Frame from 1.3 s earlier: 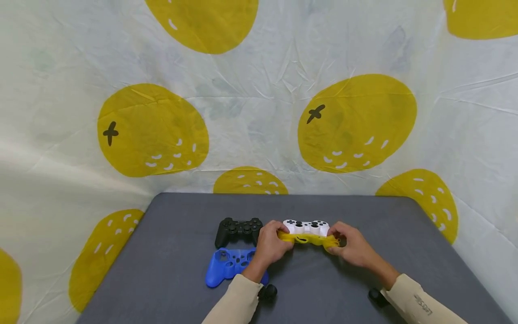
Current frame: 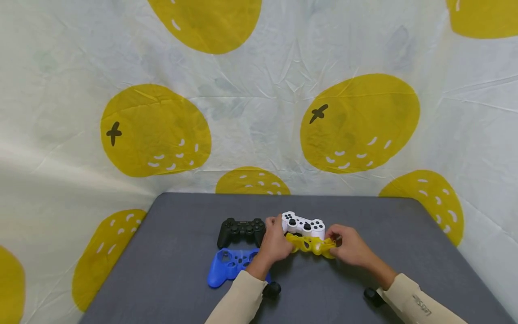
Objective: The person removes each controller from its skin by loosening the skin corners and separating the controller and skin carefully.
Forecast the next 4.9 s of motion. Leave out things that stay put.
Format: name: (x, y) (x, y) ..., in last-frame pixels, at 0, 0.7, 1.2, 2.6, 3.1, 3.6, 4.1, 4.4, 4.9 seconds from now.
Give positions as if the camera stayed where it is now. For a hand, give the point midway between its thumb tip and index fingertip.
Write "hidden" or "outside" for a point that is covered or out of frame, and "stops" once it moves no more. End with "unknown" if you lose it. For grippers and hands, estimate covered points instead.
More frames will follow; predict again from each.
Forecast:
yellow silicone controller skin: (311, 245) (314, 247) (313, 246) (302, 250) (308, 250) (313, 260) (316, 254) (313, 256) (309, 256)
left hand: (292, 233) (298, 244) (298, 246) (287, 240) (293, 236) (295, 241) (299, 238) (298, 240) (291, 230)
right hand: (334, 248) (338, 242) (333, 239) (320, 234) (323, 232) (327, 245) (329, 242) (326, 240) (324, 238)

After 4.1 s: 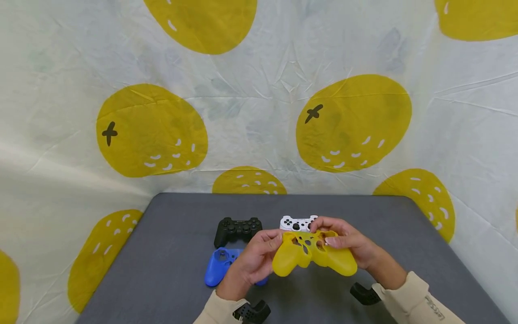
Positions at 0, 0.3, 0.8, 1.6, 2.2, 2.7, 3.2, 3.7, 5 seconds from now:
yellow silicone controller skin: (312, 251) (309, 253) (305, 253) (297, 242) (301, 243) (301, 245) (299, 242) (300, 243) (304, 247)
left hand: (295, 236) (294, 238) (288, 228) (284, 229) (283, 237) (285, 235) (283, 234) (284, 235) (289, 241)

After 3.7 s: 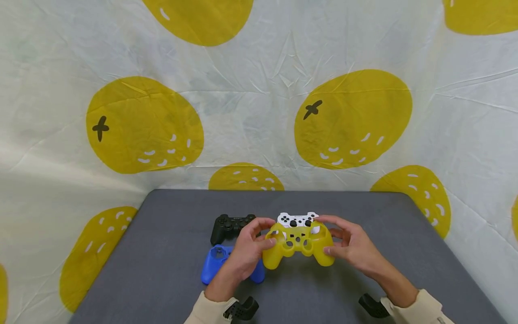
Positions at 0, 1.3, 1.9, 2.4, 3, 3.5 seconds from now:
yellow silicone controller skin: (298, 242) (302, 246) (305, 252) (305, 252) stops
left hand: (281, 234) (287, 239) (291, 245) (293, 246) (289, 245) (292, 249)
right hand: (324, 236) (324, 240) (327, 243) (329, 245) (327, 247) (328, 251)

